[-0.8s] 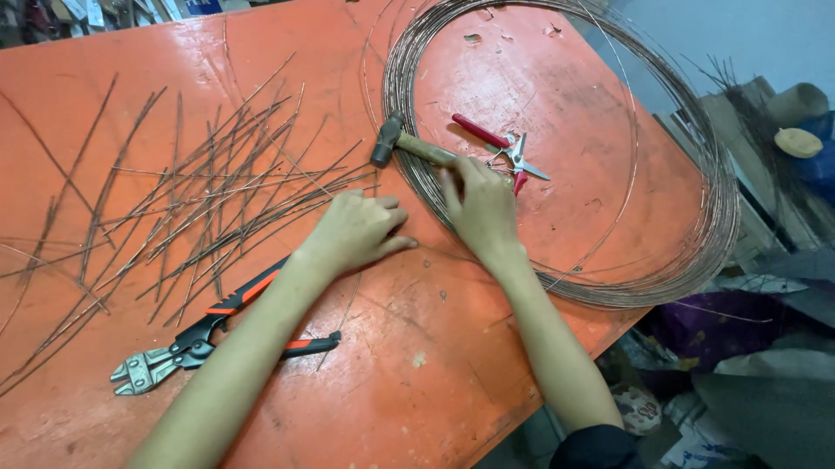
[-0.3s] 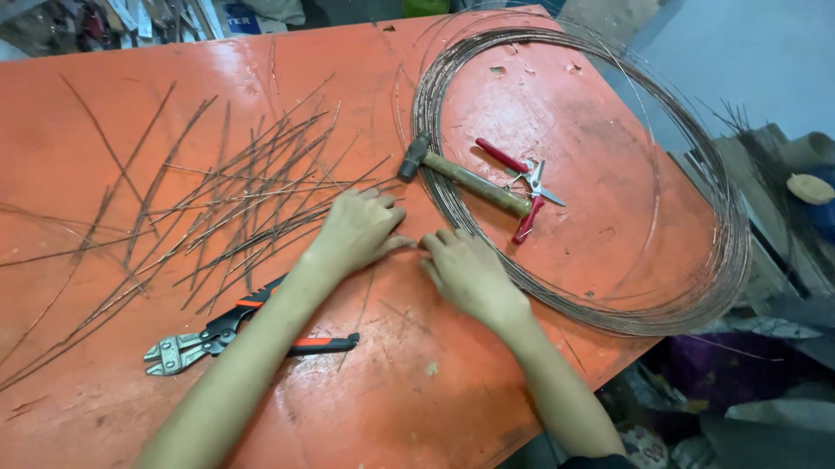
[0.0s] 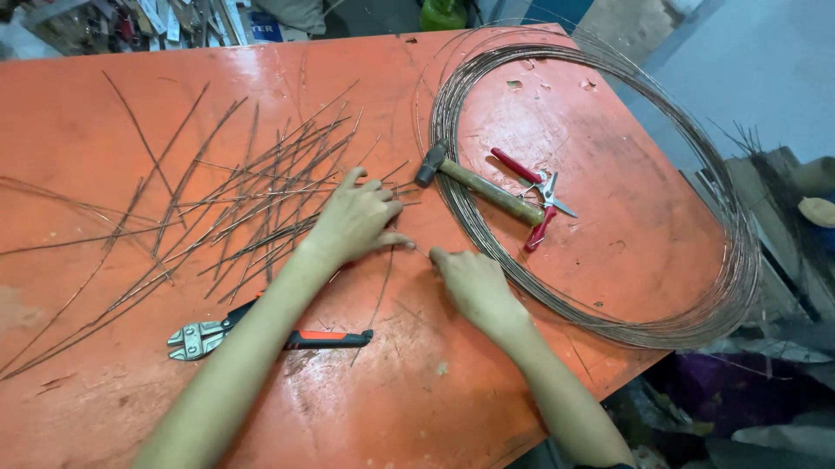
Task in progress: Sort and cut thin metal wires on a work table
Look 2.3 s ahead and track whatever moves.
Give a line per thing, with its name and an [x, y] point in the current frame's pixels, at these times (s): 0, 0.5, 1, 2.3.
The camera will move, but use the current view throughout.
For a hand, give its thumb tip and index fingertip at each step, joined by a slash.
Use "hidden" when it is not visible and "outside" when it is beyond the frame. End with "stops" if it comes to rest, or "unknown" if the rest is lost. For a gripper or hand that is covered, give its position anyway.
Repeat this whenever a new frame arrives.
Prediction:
thin copper wire piece: [416, 249] [387, 241] [328, 249] [60, 328]
left hand: [410, 245]/[393, 214] [390, 244]/[357, 218] [341, 254]/[300, 231] [96, 332]/[27, 327]
right hand: [449, 269]/[436, 263] [402, 258]/[404, 266] [358, 277]/[353, 270] [166, 356]/[158, 353]

